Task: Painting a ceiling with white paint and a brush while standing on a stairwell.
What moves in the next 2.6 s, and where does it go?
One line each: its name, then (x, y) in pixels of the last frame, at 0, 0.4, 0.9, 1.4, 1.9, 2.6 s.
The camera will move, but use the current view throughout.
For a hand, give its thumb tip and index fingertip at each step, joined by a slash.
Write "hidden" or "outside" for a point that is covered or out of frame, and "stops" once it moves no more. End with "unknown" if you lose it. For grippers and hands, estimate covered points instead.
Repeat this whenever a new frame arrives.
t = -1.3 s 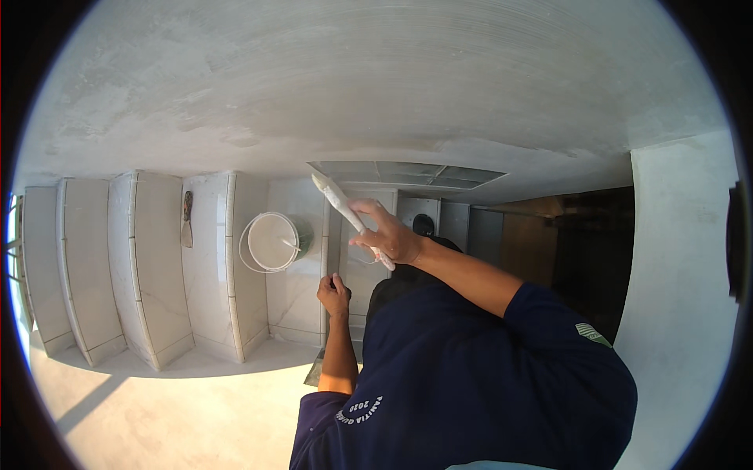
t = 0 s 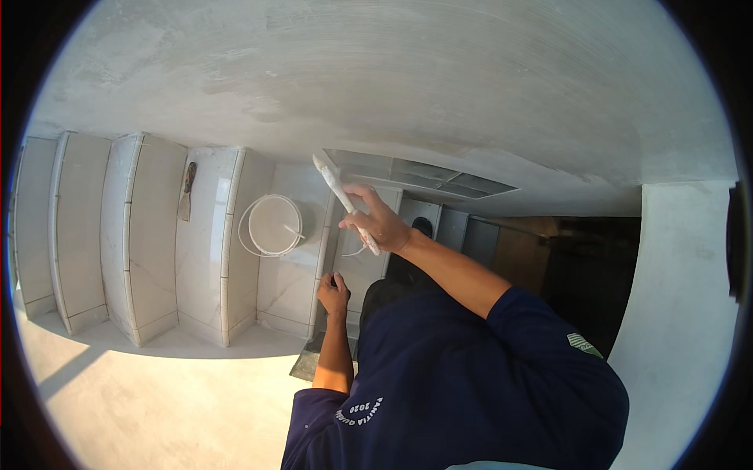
white paint brush: (344, 201) (297, 182) (338, 169) (343, 170) (471, 231) (260, 217)
small dark sandpaper piece: (334, 281) (327, 275) (328, 277) (333, 281) (311, 281) (286, 255)
left hand: (336, 272)/(335, 274) (329, 266)/(330, 269) (331, 267)/(330, 269) (334, 271)/(334, 274) (293, 262)/(302, 266) (268, 248)/(271, 251)
right hand: (345, 231)/(352, 223) (309, 196)/(309, 193) (335, 186)/(339, 185) (351, 188)/(352, 187) (460, 238)/(469, 245) (260, 219)/(262, 213)

